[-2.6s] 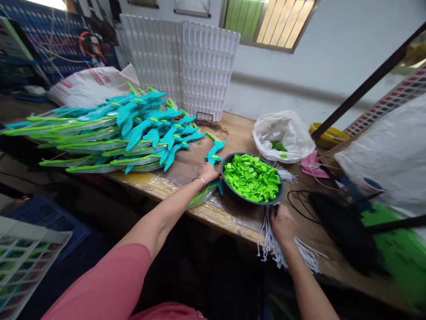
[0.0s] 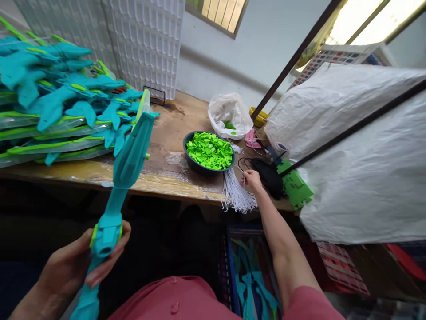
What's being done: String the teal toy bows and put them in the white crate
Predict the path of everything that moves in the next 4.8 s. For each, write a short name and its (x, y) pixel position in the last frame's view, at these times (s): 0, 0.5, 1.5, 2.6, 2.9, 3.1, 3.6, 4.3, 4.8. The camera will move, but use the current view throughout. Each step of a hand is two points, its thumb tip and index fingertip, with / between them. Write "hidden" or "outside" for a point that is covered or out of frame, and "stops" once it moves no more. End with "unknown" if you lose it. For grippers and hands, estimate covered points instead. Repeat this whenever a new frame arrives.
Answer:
teal toy bow with green tips: (106, 238) (181, 224) (142, 281) (137, 286) (138, 285) (139, 285) (139, 285) (147, 271) (147, 271)
white bow string: (244, 184) (178, 252) hidden (194, 255) (195, 253) (195, 252) (196, 252) (196, 262) (173, 256)
left hand: (96, 229)/(125, 229) (177, 221)/(184, 235) (144, 282)/(144, 284) (145, 286)/(139, 291) (146, 284)/(140, 291) (146, 284)/(142, 288) (145, 285)/(140, 289) (155, 274)/(150, 278) outside
right hand: (240, 168)/(241, 174) (182, 268)/(182, 271) unknown

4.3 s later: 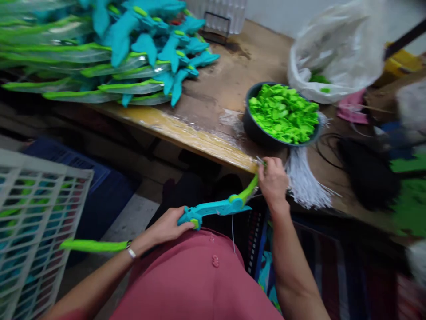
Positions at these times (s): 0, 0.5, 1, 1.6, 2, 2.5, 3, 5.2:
teal toy bow with green tips: (191, 218) (191, 219) (171, 240) (118, 226) (105, 223) (111, 219) (153, 229) (201, 232)
white bow string: (233, 230) (215, 219) (186, 201) (107, 224) (114, 221) (116, 220) (212, 202) (242, 217)
left hand: (196, 222)/(192, 223) (87, 216)/(64, 214) (34, 206)/(73, 208) (71, 222)/(112, 226) (82, 219)/(119, 221) (90, 215)/(124, 218) (112, 201)/(151, 184) (170, 200)/(169, 206)

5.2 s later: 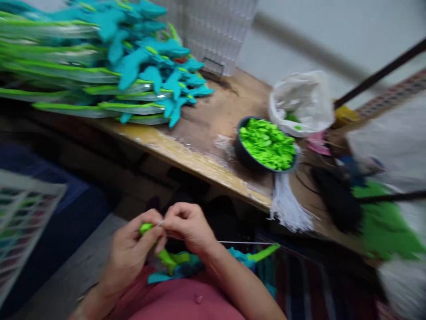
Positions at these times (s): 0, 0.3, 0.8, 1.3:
teal toy bow with green tips: (193, 262) (173, 271) (167, 272) (165, 276)
white bow string: (236, 243) (225, 247) (233, 251) (218, 251)
right hand: (156, 224)/(167, 228) (156, 216)/(166, 228) (157, 229)/(149, 235) (166, 219)/(163, 228)

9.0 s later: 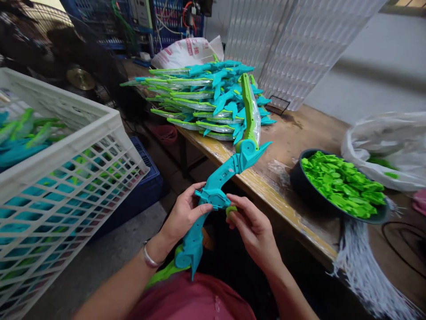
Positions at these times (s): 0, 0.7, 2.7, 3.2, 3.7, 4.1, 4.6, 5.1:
teal toy bow with green tips: (213, 197) (216, 200) hidden (199, 215) (183, 245) (187, 249) (193, 250) (198, 257)
small green plastic cap: (231, 210) (223, 205) hidden hidden hidden hidden hidden hidden
small green plastic cap: hidden hidden hidden (261, 190) (209, 237) (199, 244) (202, 244) (208, 252)
left hand: (214, 204)/(209, 184) (220, 207)/(216, 190) unknown
right hand: (231, 212)/(226, 199) (230, 208)/(227, 207) (357, 170)/(333, 176) (263, 188)/(262, 181) (216, 232)/(211, 228) (203, 255)/(200, 251) (210, 259)/(203, 257) (196, 316)/(208, 256)

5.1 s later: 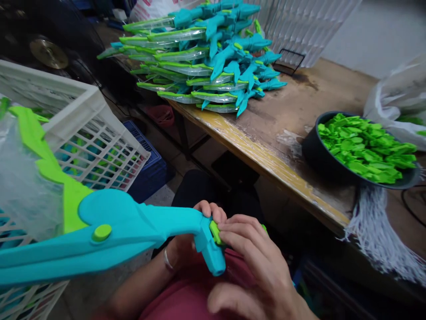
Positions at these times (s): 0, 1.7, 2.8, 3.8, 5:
teal toy bow with green tips: (206, 236) (220, 198) (219, 230) (203, 232) (206, 234)
small green plastic cap: hidden (219, 203) (217, 235) (205, 239) (209, 240)
white bow string: hidden hidden hidden (288, 207) (272, 205)
left hand: (200, 211)/(206, 217) (223, 200)/(214, 183) (214, 242)/(223, 233) (205, 241)/(204, 232) (209, 241)/(208, 234)
right hand: (208, 297)/(217, 237) (368, 207)/(361, 209) (240, 206)/(225, 204) (314, 184)/(306, 186) (286, 172)/(281, 176)

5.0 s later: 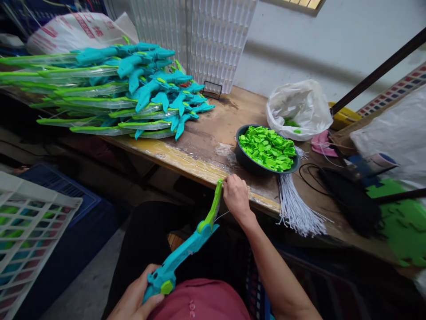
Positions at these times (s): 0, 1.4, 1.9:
teal toy bow with green tips: (162, 280) (169, 269) (174, 259)
small green plastic cap: (167, 287) (173, 276) (177, 265)
white bow string: (223, 215) (227, 211) (232, 210)
left hand: (166, 289)/(166, 279) (169, 280)/(173, 268) (158, 266)/(159, 245)

